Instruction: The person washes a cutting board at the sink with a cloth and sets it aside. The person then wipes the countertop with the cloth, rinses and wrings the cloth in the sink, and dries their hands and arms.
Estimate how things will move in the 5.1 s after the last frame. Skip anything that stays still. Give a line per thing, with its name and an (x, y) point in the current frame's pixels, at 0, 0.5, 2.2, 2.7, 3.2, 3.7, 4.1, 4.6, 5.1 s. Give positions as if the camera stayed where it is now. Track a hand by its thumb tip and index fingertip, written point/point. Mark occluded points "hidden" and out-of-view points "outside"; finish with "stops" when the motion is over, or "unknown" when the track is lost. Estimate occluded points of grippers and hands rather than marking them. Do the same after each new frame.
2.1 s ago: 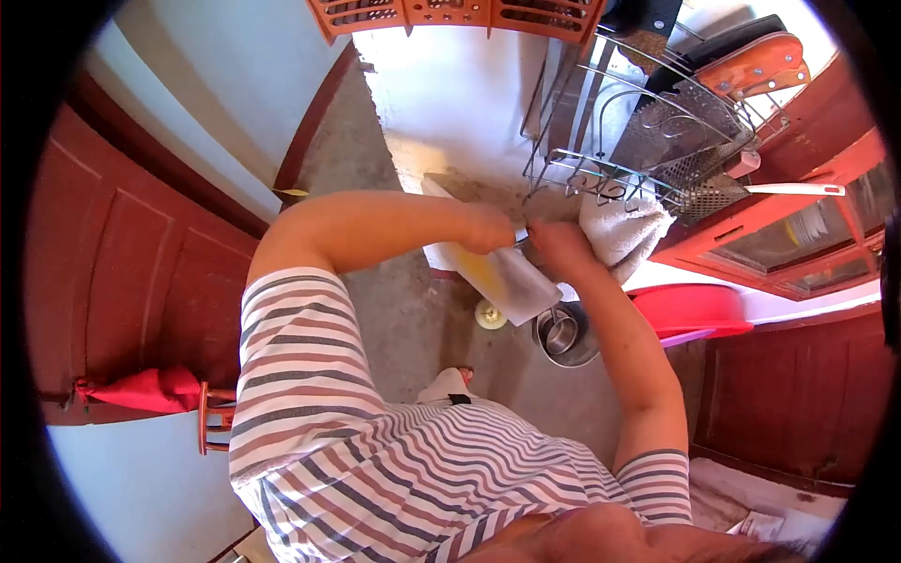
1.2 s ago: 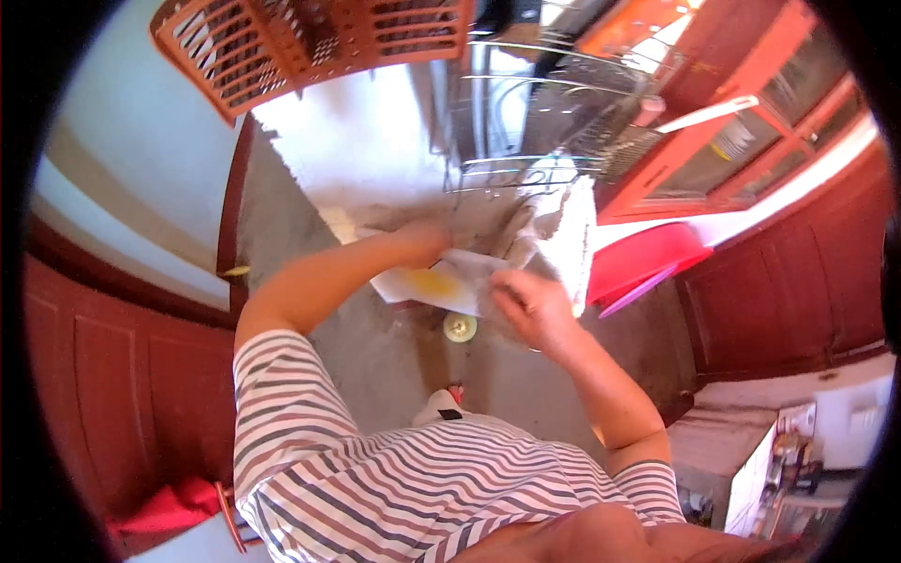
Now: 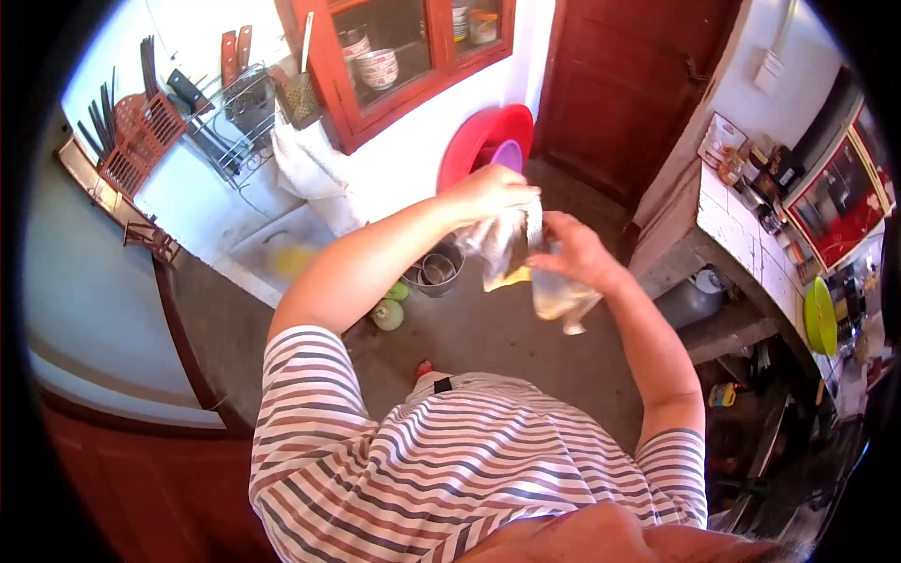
grey-white dishcloth: (528, 260) (528, 244) (598, 262) (526, 319) (621, 310) (705, 338) (770, 310) (802, 277) (791, 268)
left hand: (533, 196)/(527, 207) (509, 189)/(512, 184) (662, 246)/(677, 225) (590, 163)/(593, 149) (602, 259)/(602, 243) (624, 284)/(622, 283) (735, 217)/(731, 208) (756, 212)/(744, 192) (758, 204)/(749, 187)
right hand: (531, 257)/(538, 222) (573, 226)/(567, 214) (643, 219)/(661, 208) (507, 270)/(516, 255) (625, 258)/(603, 257) (711, 321)/(706, 312) (778, 313)/(774, 307) (810, 284)/(803, 278) (798, 268)/(789, 267)

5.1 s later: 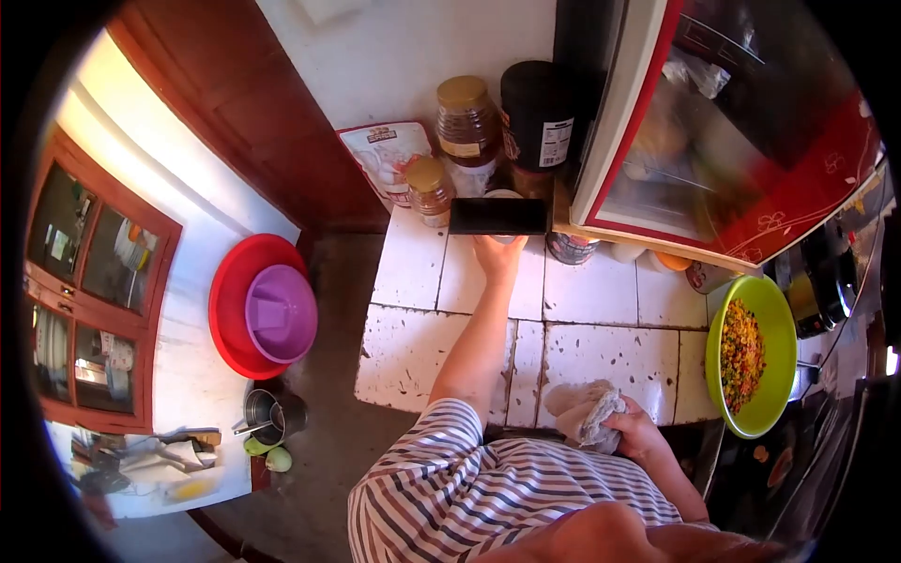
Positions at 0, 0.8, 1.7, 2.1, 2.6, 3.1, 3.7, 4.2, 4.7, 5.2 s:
grey-white dishcloth: (586, 414) (545, 296) (472, 250) (468, 255) (429, 234) (464, 239) (493, 259) (498, 322) (596, 421) (520, 287)
black smartphone: (498, 215) (406, 294) (360, 306) (370, 311) (352, 313) (359, 306) (369, 309) (388, 289) (466, 236) (490, 218)
small white jar: (501, 234) (420, 272) (374, 283) (385, 289) (368, 290) (376, 284) (387, 289) (407, 275) (458, 261) (472, 243)
left hand: (524, 228)/(485, 209) (440, 313)/(417, 283) (368, 310)/(362, 292) (389, 321)/(371, 299) (382, 327)/(360, 302) (356, 311)/(368, 292) (365, 311)/(374, 295) (418, 311)/(405, 280) (484, 264)/(460, 231) (487, 258)/(456, 222)
right hand: (605, 417)/(594, 396) (533, 324)/(539, 302) (461, 255)/(469, 233) (477, 263)/(479, 250) (445, 245)/(436, 236) (453, 247)/(461, 216) (509, 258)/(504, 238) (506, 343)/(493, 324) (619, 431)/(609, 413) (520, 274)/(519, 254)

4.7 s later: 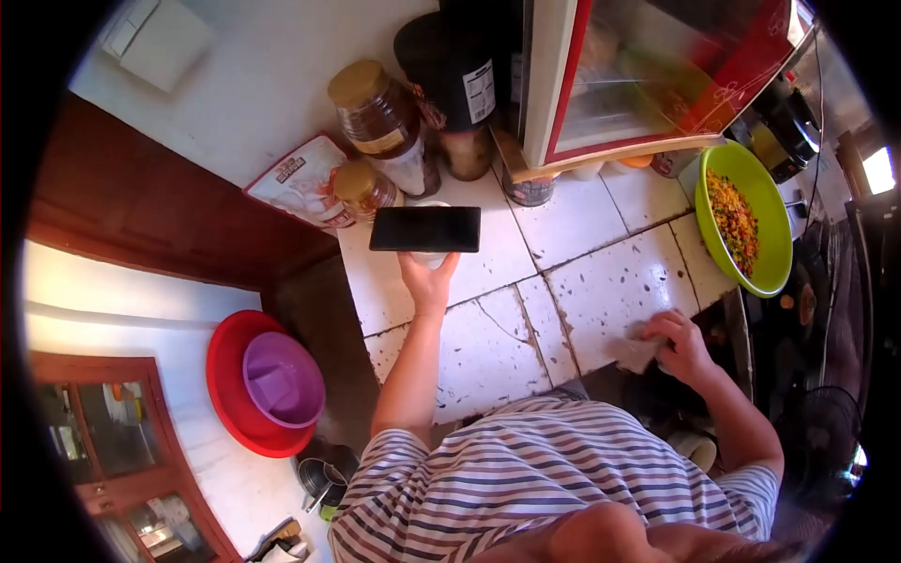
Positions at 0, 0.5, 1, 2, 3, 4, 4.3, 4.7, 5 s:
grey-white dishcloth: (638, 348) (503, 253) (511, 249) (596, 200) (590, 227) (610, 206) (663, 256) (669, 260) (676, 261)
black smartphone: (425, 228) (439, 197) (427, 212) (424, 204) stops
small white jar: (429, 256) (433, 231) (433, 240) (431, 225) stops
left hand: (457, 247)/(416, 226) (456, 239)/(407, 219) (388, 235)/(381, 228) (534, 248)/(529, 237) (540, 225)/(539, 205) (585, 261)/(589, 246) (653, 199)/(654, 182) (651, 179)/(652, 144) (655, 179)/(653, 145)
right hand: (663, 347)/(647, 335) (497, 240)/(486, 220) (484, 233)/(492, 205) (600, 218)/(599, 190) (585, 248)/(566, 243) (604, 225)/(593, 202) (661, 268)/(657, 241) (666, 274)/(669, 249) (674, 277)/(677, 251)

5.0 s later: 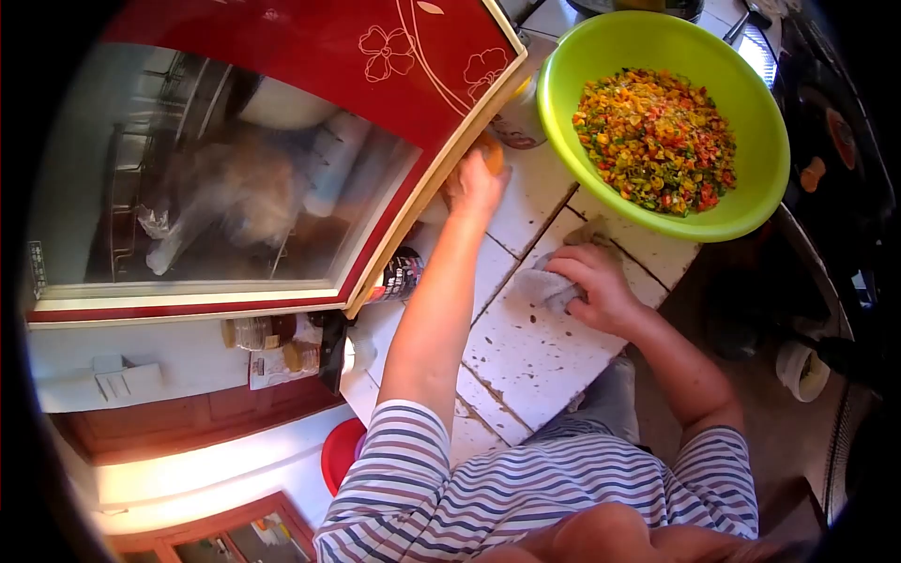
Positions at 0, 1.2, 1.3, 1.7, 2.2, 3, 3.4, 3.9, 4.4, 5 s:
grey-white dishcloth: (563, 279) (506, 228) (482, 186) (503, 166) hidden hidden (531, 246) (599, 341) (505, 330) (462, 455)
container with orange lid: (486, 155) (452, 384) (452, 384) (454, 388) (456, 389) (455, 358) (472, 238) (512, 164) (500, 169) (500, 169)
left hand: (509, 171)/(477, 137) (472, 398)/(450, 367) (472, 397)/(451, 367) (474, 400)/(451, 370) (475, 402)/(453, 372) (474, 375)/(449, 339) (495, 255)/(470, 215) (532, 188)/(511, 146) (439, 366)/(427, 339) (426, 475)/(423, 469)
right hand: (574, 298)/(552, 269) (516, 228)/(511, 217) (497, 200)/(488, 185) (458, 191)/(456, 181) (481, 171)/(467, 158) (574, 263)/(554, 252) (538, 250)/(514, 248) (632, 337)/(592, 326) (508, 357)/(481, 363) (484, 459)/(458, 455)

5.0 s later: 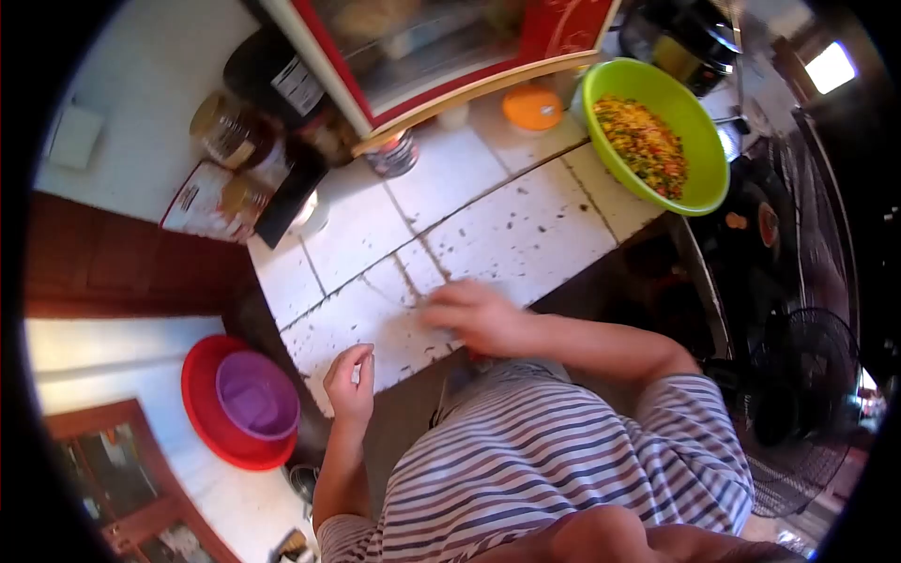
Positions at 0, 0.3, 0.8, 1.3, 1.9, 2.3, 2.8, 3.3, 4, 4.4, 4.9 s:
grey-white dishcloth: (436, 321) (483, 271) (689, 291) (703, 225) (665, 162) (628, 77) (617, 80) (615, 83) (585, 77) (532, 44) (557, 55)
green bowl of chopped vegetables: (655, 137) (655, 137) (670, 137) (621, 199) (405, 274) (401, 261) (391, 265) stops
left hand: (366, 357)/(366, 348) (442, 290)/(442, 276) (632, 153)/(616, 162) (572, 248)/(561, 234) (421, 380)/(410, 358) (467, 360)/(468, 348) (611, 174)/(611, 165) (544, 150)/(543, 145) (528, 163)/(525, 157) (575, 144)/(573, 137) (555, 179)/(552, 171)
right hand: (460, 330)/(435, 319) (453, 296)/(437, 287) (688, 281)/(689, 268) (708, 225)/(713, 208) (661, 157)/(656, 144) (626, 83)/(618, 69) (613, 85)/(608, 70) (597, 78)/(589, 73) (563, 59)/(558, 59) (537, 44)/(530, 40) (548, 61)/(542, 61)

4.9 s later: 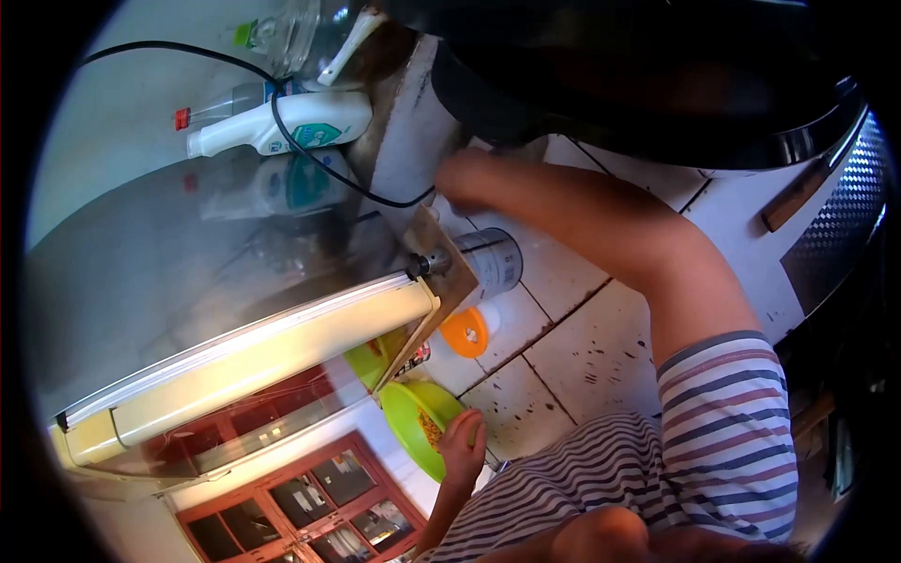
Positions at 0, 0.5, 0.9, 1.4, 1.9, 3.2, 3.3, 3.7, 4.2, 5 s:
grey-white dishcloth: (486, 158) (479, 169) (477, 172) (474, 177) (564, 259) (644, 238) (650, 281) (637, 482) (566, 363) (756, 337)
left hand: (479, 425)/(477, 417) (496, 421)/(493, 412) (486, 435)/(485, 428) (489, 437)/(485, 429) (508, 472)/(504, 468) (519, 485)/(516, 482) (525, 480)/(522, 476) (519, 472)/(519, 466) (513, 486)/(512, 483) (516, 464)/(517, 458)
right hand: (467, 206)/(465, 201) (449, 215)/(447, 215) (456, 183)/(452, 188) (462, 216)/(454, 215) (544, 284)/(523, 281) (653, 257)/(630, 242) (658, 299)/(637, 281) (629, 473)/(625, 449) (531, 366)/(513, 355) (734, 342)/(749, 319)

